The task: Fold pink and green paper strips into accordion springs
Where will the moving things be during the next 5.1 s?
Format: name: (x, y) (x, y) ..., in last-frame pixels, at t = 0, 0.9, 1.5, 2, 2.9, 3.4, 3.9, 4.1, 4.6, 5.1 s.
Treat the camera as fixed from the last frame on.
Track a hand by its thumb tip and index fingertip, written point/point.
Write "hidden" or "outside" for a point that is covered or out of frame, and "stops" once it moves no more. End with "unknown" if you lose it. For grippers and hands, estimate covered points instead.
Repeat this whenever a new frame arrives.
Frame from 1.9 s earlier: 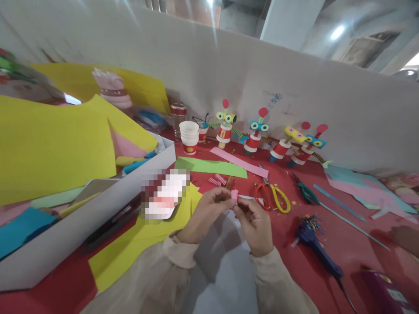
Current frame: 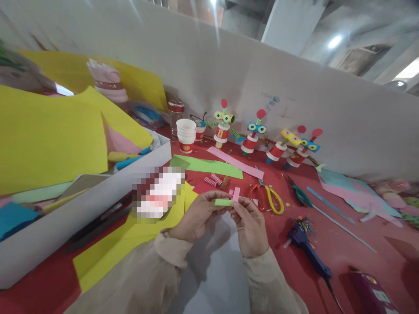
pink and green folded paper strips: (232, 201) (233, 198) (236, 200) (230, 199) (230, 201) (213, 183) (228, 197) stops
left hand: (231, 204)/(229, 197) (231, 198)/(229, 194) (235, 204)/(233, 194) (234, 203)/(234, 203) (234, 203)/(231, 207) (215, 185)/(215, 187) (230, 195)/(232, 198) (231, 200)/(230, 201) (233, 202)/(229, 203) (233, 202)/(229, 200)
right hand: (237, 204)/(237, 201) (230, 209)/(233, 197) (237, 202)/(236, 198) (234, 204)/(233, 199) (230, 209)/(230, 207) (234, 208)/(239, 196) unknown

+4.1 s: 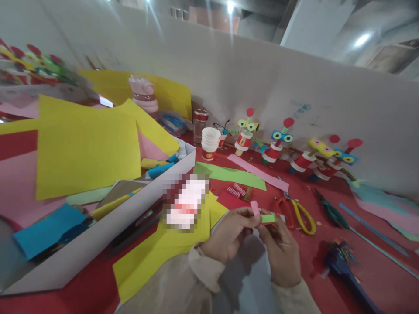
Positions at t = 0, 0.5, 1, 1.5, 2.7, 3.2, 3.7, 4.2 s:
left hand: (265, 217)/(262, 218) (265, 219)/(261, 220) (267, 220)/(261, 216) (265, 224)/(262, 212) (263, 220)/(254, 211) (267, 225)/(259, 215) (258, 217)/(254, 211) (265, 216)/(259, 220)
right hand: (258, 226)/(261, 213) (261, 225)/(258, 225) (263, 224)/(260, 219) (265, 229)/(261, 224) (257, 229)/(257, 227) (260, 228)/(260, 223) (258, 228)/(262, 219) (262, 224)/(261, 217)

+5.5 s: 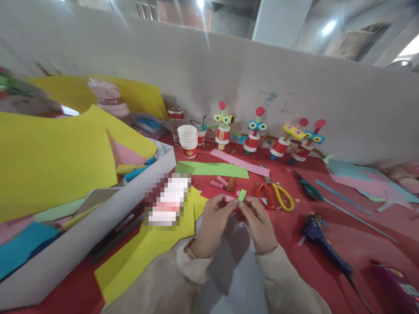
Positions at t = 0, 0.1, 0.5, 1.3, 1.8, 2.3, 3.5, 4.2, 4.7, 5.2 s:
left hand: (239, 201)/(236, 207) (239, 201)/(236, 207) (239, 205)/(237, 201) (239, 205)/(236, 208) (242, 205)/(238, 204) (239, 201)/(233, 197) (243, 205)/(238, 208) (239, 203)/(232, 205) (240, 203)/(235, 201) (243, 205)/(241, 202)

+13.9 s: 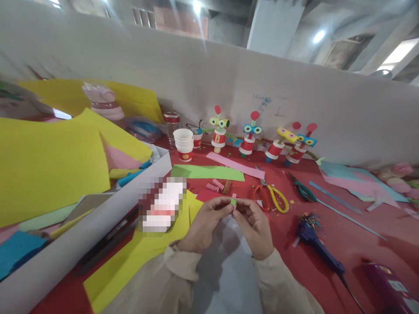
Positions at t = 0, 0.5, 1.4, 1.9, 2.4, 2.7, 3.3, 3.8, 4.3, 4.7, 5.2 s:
pink and green folded paper strips: (234, 201) (232, 206) (232, 207) (233, 202) (235, 201) (237, 200) (219, 188) (214, 187) (215, 188) (217, 190) (218, 190)
red and yellow handled scissors: (268, 194) (268, 194) (268, 194) (268, 194) (268, 194) (268, 194) (268, 194) (268, 186) (286, 232) (239, 250) (241, 249)
left hand: (237, 207)/(235, 205) (234, 210)/(233, 202) (235, 213)/(229, 206) (235, 207)/(233, 195) (237, 205)/(234, 203) (240, 205)/(236, 201) (219, 194)/(218, 191) (214, 191)/(212, 189) (218, 193)/(213, 190) stops
right hand: (234, 212)/(235, 203) (233, 214)/(230, 207) (234, 214)/(231, 208) (237, 209)/(237, 199) (240, 208)/(235, 206) (242, 206)/(236, 204) (267, 202)/(269, 197) (269, 193)/(273, 187) (288, 240)/(292, 209) (245, 259)/(256, 234) (244, 258)/(258, 230)

